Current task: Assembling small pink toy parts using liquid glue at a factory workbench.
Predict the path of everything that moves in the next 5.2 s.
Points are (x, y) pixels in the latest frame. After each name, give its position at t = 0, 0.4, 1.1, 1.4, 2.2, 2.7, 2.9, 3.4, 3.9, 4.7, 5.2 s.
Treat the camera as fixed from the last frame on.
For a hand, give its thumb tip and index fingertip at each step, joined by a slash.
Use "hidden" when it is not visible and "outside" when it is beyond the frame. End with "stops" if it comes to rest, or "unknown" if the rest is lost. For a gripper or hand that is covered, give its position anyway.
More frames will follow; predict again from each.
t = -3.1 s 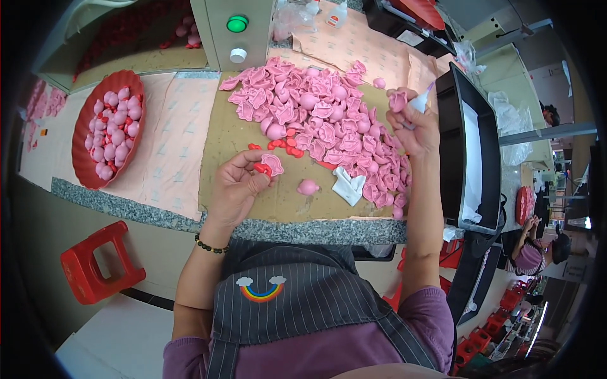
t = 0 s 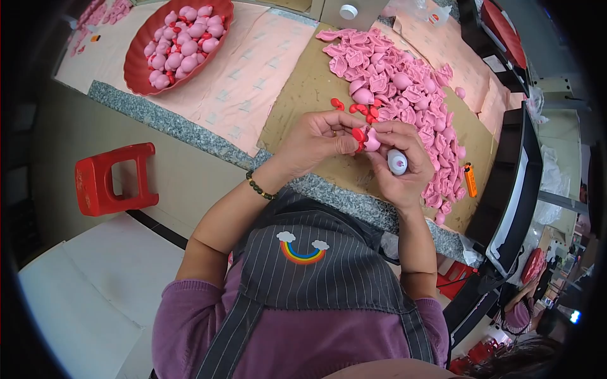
small glue bottle with purple nozzle: (397, 163) (397, 164) (397, 166) (397, 166) (397, 169) (397, 162) (391, 166) (389, 175) (392, 165) (386, 173) (385, 173)
pink toy shell with red feet: (365, 139) (366, 140) (364, 141) (364, 141) (362, 147) (369, 145) (367, 150) (366, 156) (367, 147) (357, 152) (356, 152)
pink toy half shell: (373, 140) (372, 141) (371, 142) (371, 142) (368, 147) (373, 145) (370, 151) (368, 157) (372, 151) (364, 156) (363, 156)
left hand: (355, 142)/(364, 126) (356, 146)/(365, 127) (358, 147)/(366, 129) (358, 148)/(365, 127) (359, 155)/(365, 135) (361, 154)/(370, 130) (360, 153)/(368, 136) (359, 154)/(365, 143) (363, 151)/(372, 130) (350, 159)/(355, 140) (348, 162)/(354, 140)
right hand: (374, 150)/(380, 137) (373, 149)/(379, 138) (372, 152)/(378, 142) (372, 151)/(378, 141) (368, 157)/(374, 145) (362, 156)/(377, 135) (356, 161)/(373, 141) (353, 165)/(372, 147) (353, 164)/(375, 136) (345, 170)/(368, 140) (345, 171)/(367, 142)

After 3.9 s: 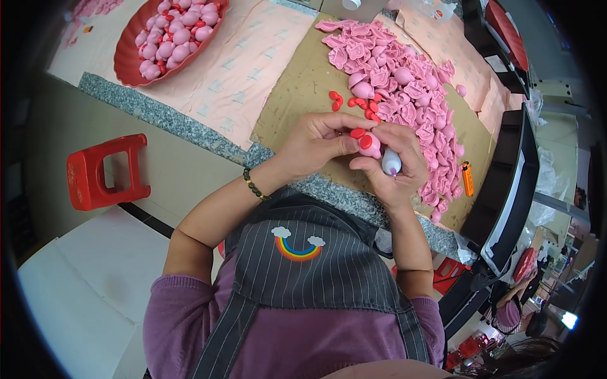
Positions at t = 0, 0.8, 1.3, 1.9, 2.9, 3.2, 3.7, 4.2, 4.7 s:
small glue bottle with purple nozzle: (392, 163) (385, 171) (385, 171) (387, 166) (383, 19) (385, 25) (371, 123) (376, 164) (380, 145)
pink toy shell with red feet: (366, 143) (356, 148) (355, 148) (356, 142) (332, 104) (335, 110) (338, 101) (355, 147) (359, 136)
pink toy half shell: (372, 148) (363, 152) (362, 153) (363, 147) (337, 108) (339, 114) (342, 104) (356, 149) (354, 134)
left hand: (362, 147)/(372, 125) (349, 155)/(354, 136) (346, 158)/(353, 135) (346, 153)/(351, 134) (320, 106)/(328, 94) (323, 111)/(332, 101) (327, 107)/(335, 90) (350, 145)/(356, 133) (357, 145)/(364, 123)
right hand: (351, 160)/(376, 132) (343, 167)/(368, 136) (344, 168)/(367, 138) (347, 159)/(367, 133) (362, 0)/(356, 6) (365, 7)/(356, 8) (339, 114)/(358, 109) (344, 157)/(363, 143) (347, 147)/(357, 138)

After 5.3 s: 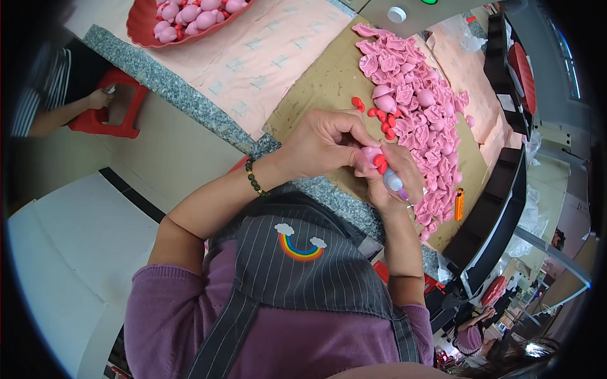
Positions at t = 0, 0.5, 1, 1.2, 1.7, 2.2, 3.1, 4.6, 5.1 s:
small glue bottle with purple nozzle: (393, 181) (392, 167) (382, 168) (381, 169) (382, 169) (382, 168) (383, 167) (379, 166) (377, 169)
pink toy shell with red feet: (372, 159) (368, 153) (356, 156) (355, 159) (355, 159) (355, 159) (355, 159) stops
pink toy half shell: (369, 157) (365, 151) (353, 156) (352, 160) (353, 159) (353, 159) (352, 159) stops
left hand: (367, 160)/(374, 148) (360, 97)/(366, 92) outside outside outside outside outside outside outside
right hand: (359, 166)/(381, 143) (363, 158)/(370, 146) (348, 168)/(358, 146) (346, 171)/(357, 147) unknown

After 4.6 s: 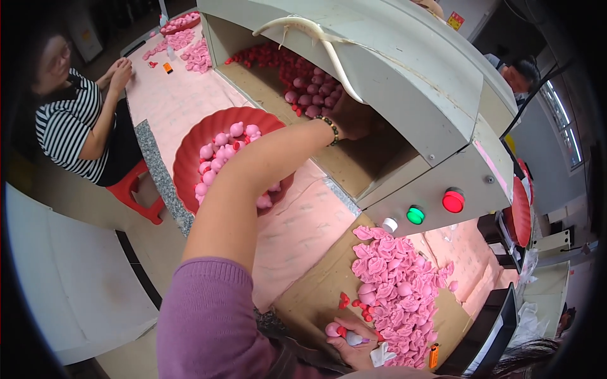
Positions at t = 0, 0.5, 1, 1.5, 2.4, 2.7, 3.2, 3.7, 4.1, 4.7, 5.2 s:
small glue bottle with purple nozzle: (354, 338) (352, 340) (355, 335) (353, 340) (345, 324) (347, 319) (354, 336) (354, 334) (353, 337) (360, 337) (359, 342)
pink toy shell with red feet: (335, 330) (332, 332) (335, 325) (334, 331) (328, 317) (329, 312) (341, 327) (339, 323) (337, 326) stops
pink toy half shell: (333, 330) (330, 332) (333, 325) (332, 331) (325, 317) (326, 311) (339, 326) (337, 322) (336, 325) stops
left hand: (372, 122)/(375, 105) (340, 107)/(331, 76) (376, 117)/(379, 98) (349, 112)/(343, 88) (386, 203)/(375, 215) (387, 201)/(377, 208) (338, 324)/(347, 317) (333, 319)/(342, 314) (334, 331)/(345, 316) (333, 330)/(342, 317) (330, 333)/(339, 322)
right hand: (325, 340)/(336, 321) (323, 342)/(334, 324) (325, 336)/(337, 318) (324, 340)/(336, 322) (321, 323)/(328, 312) (323, 319)/(329, 308) (335, 326)/(343, 319) (333, 328)/(343, 317) (329, 331)/(344, 320) (334, 338)/(346, 320) (333, 334)/(343, 326)

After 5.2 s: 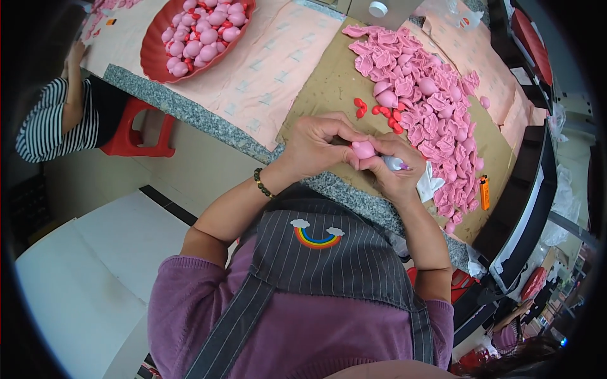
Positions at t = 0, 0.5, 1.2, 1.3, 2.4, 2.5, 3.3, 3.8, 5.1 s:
small glue bottle with purple nozzle: (395, 163) (392, 160) (374, 156) (375, 155) (416, 151) (417, 151) (397, 172) (393, 157) (380, 159)
pink toy shell with red feet: (363, 150) (297, 75) hidden hidden hidden hidden hidden hidden hidden
pink toy half shell: (364, 150) (300, 75) hidden hidden hidden hidden hidden hidden hidden
pink toy half shell: hidden hidden hidden hidden (361, 164) (361, 164) (342, 165) (361, 159) (331, 130)
left hand: (358, 160)/(364, 141) (298, 83)/(294, 69) (408, 46)/(420, 48) (406, 48)/(416, 50) (365, 121)/(378, 117) (366, 122)/(379, 118) (348, 174)/(350, 162) (355, 159)/(365, 146) (321, 132)/(331, 110)
right hand: (361, 159)/(370, 144) (366, 154)/(371, 137) (350, 156)/(353, 145) (349, 156)/(352, 145) (389, 137)/(393, 134) (389, 138)/(392, 135) (375, 178)/(384, 160) (370, 156)/(382, 137) (384, 160)/(379, 145)

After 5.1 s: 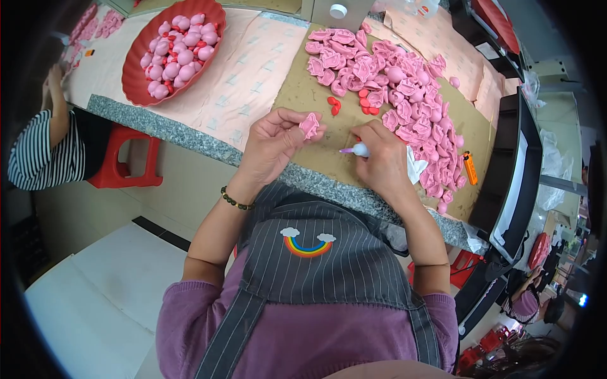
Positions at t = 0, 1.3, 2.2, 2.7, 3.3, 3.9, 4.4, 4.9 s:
small glue bottle with purple nozzle: (361, 150) (389, 165) (391, 163) (390, 164) (387, 176) (388, 158) (410, 156) (402, 170)
pink toy half shell: (310, 126) (356, 149) (362, 143) (365, 148) (361, 156) (344, 139) (347, 133) (347, 142)
red toy feet piece: hidden (364, 155) (363, 153) (355, 149) (350, 151) (330, 136) (335, 134) (337, 140)
left hand: (301, 129)/(308, 108) (351, 158)/(357, 137) (358, 163)/(366, 138) (350, 156)/(360, 141) (348, 162)/(353, 150) (340, 145)/(344, 130) (334, 138)/(344, 119) (335, 146)/(347, 128)
right hand: (365, 150)/(359, 136) (361, 160)/(370, 148) (368, 153)/(375, 147) (370, 151)/(373, 143) (363, 160)/(368, 153) (367, 157)/(368, 139) (399, 162)/(406, 148) (385, 174)/(402, 159)

